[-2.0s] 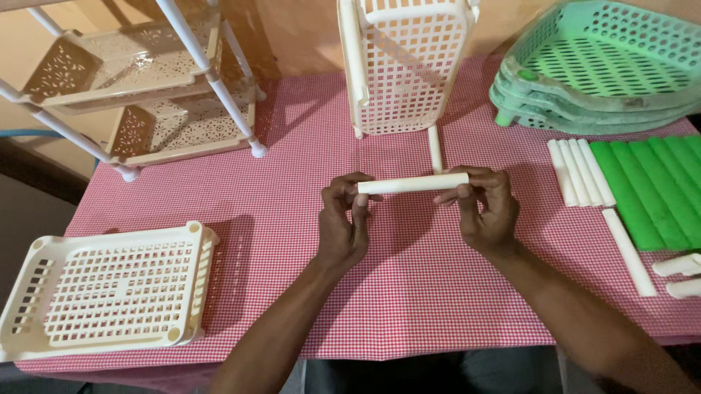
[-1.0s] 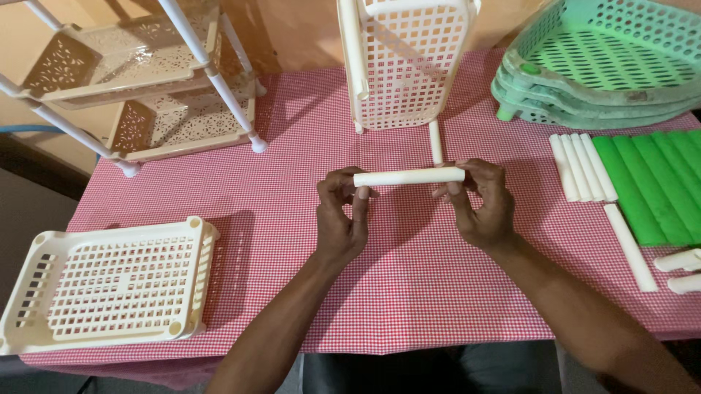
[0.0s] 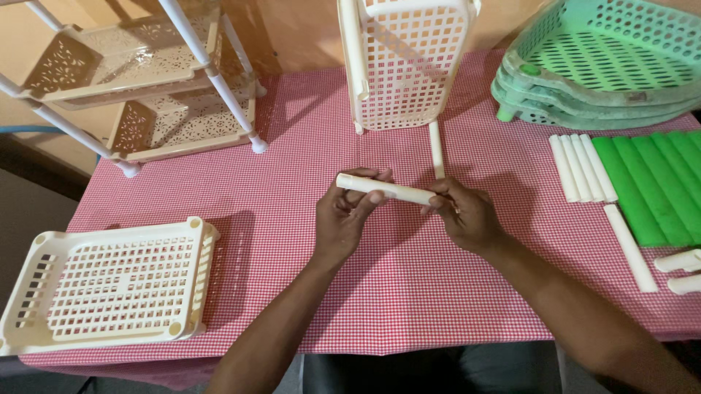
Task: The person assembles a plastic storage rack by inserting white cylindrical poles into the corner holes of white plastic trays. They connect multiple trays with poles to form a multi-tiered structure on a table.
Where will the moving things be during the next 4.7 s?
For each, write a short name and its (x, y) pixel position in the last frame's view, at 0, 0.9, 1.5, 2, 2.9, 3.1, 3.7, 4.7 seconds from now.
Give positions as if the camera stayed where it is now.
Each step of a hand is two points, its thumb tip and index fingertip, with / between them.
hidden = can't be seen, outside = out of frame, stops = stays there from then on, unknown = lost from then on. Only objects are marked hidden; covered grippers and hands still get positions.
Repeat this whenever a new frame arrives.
white cylindrical plastic pole: (387, 189) (404, 192) (401, 175) (404, 174) (383, 173) (372, 177) (407, 194) (408, 172)
left hand: (379, 192)/(377, 170) (400, 207)/(383, 169) (370, 185)/(351, 165) (374, 187)/(357, 170) (362, 182)/(338, 156) (371, 185)/(363, 163) (402, 212)/(413, 186) (363, 185)/(362, 166)
right hand: (429, 198)/(426, 194) (439, 191)/(436, 177) (449, 180)/(453, 165) (451, 178)/(457, 162) (431, 188)/(436, 174) (418, 201)/(420, 183) (440, 194)/(439, 181) (461, 174)/(463, 159)

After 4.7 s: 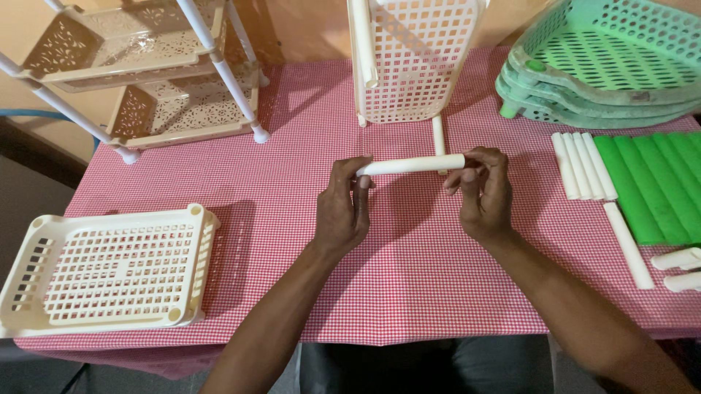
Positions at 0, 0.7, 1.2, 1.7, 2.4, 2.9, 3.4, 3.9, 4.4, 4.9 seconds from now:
white cylindrical plastic pole: (411, 165) (402, 174) (410, 187) (399, 194) (383, 205) (378, 182) (395, 165) (417, 169) (430, 190) (485, 232)
left hand: (366, 178)/(366, 158) (397, 203)/(394, 178) (411, 220)/(415, 198) (401, 205)/(398, 182) (384, 180)/(373, 162) (357, 165)/(349, 153) (358, 166)/(355, 159) (388, 188)/(382, 181) (412, 219)/(406, 200) (458, 221)/(472, 210)
right hand: (464, 169)/(466, 154) (422, 194)/(423, 148) (434, 213)/(413, 154) (406, 225)/(403, 206) (399, 269)/(389, 213) (403, 223)/(407, 199) (431, 177)/(437, 157) (450, 161)/(450, 135) (446, 183)/(442, 164) (504, 282)/(509, 266)

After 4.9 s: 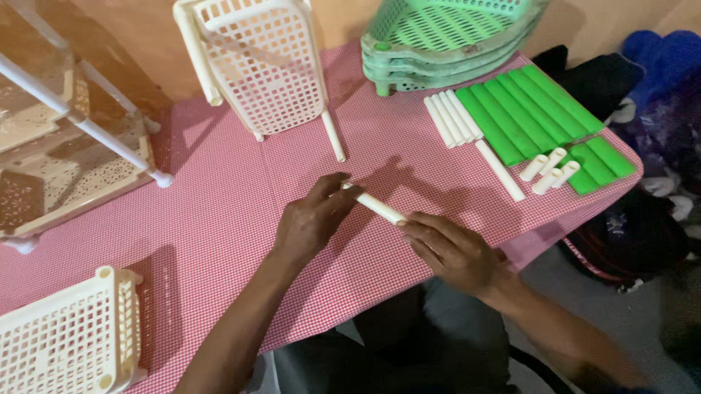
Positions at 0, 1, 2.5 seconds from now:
white cylindrical plastic pole: (375, 205) (489, 170) (490, 154)
left hand: (353, 202)/(361, 189) (475, 160)/(481, 143) (472, 144)/(474, 105)
right hand: (403, 243)/(399, 228) (492, 209)/(503, 193) (482, 179)/(501, 144)

